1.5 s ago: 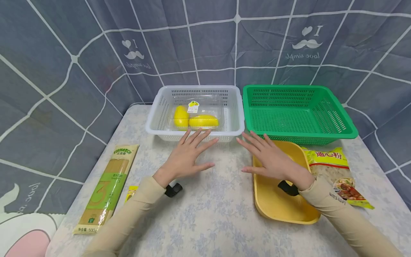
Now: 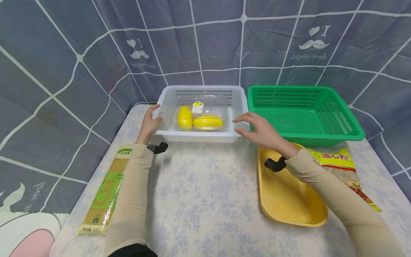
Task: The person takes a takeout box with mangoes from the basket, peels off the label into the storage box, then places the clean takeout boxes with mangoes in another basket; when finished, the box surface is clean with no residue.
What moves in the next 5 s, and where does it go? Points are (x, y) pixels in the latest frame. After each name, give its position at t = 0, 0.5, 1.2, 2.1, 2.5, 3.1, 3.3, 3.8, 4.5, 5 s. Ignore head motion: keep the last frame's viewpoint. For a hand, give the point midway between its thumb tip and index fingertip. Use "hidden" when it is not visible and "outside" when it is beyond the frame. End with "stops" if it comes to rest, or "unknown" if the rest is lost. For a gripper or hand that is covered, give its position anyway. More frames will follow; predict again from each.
clear plastic takeout box with mangoes: (201, 114) (201, 114) (200, 114) (205, 109) (211, 100) (231, 135) (236, 149) (221, 168) (212, 169) (210, 169)
white and yellow mango label: (198, 107) (198, 107) (197, 107) (202, 99) (209, 92) (233, 127) (238, 142) (220, 160) (208, 163) (207, 163)
right hand: (232, 127) (213, 110) (212, 110) (219, 105) (232, 101) (265, 140) (269, 154) (250, 169) (234, 170) (234, 169)

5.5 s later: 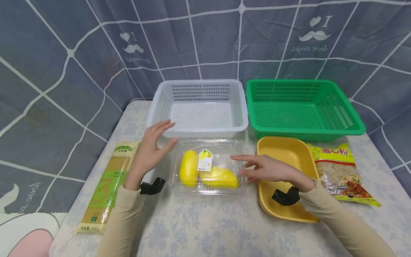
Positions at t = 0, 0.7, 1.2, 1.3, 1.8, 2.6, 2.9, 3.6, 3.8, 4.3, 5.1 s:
white and yellow mango label: (205, 161) (205, 161) (205, 161) (205, 162) (205, 162) (205, 163) (217, 160) (277, 167) (278, 170) stops
left hand: (173, 131) (194, 162) stops
right hand: (234, 166) (233, 152) (202, 153) (201, 154) (201, 158) (202, 158) (217, 155) (274, 162) (276, 166) (273, 166) (286, 145)

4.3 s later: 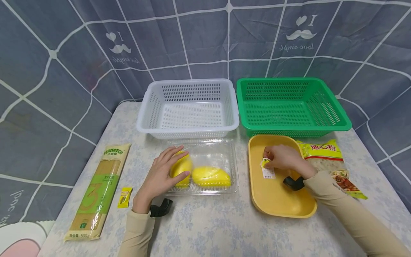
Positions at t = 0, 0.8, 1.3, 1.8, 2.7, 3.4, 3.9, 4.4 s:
left hand: (186, 163) (186, 163) (186, 163) (186, 163) (185, 162) (176, 160) stops
right hand: (265, 164) (276, 143) (324, 100) (336, 101) stops

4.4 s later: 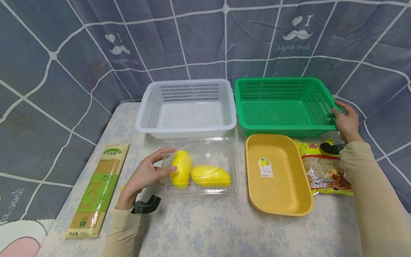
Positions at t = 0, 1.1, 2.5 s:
clear plastic takeout box with mangoes: (200, 166) (279, 90) (279, 108)
left hand: (173, 160) (244, 87) (261, 99)

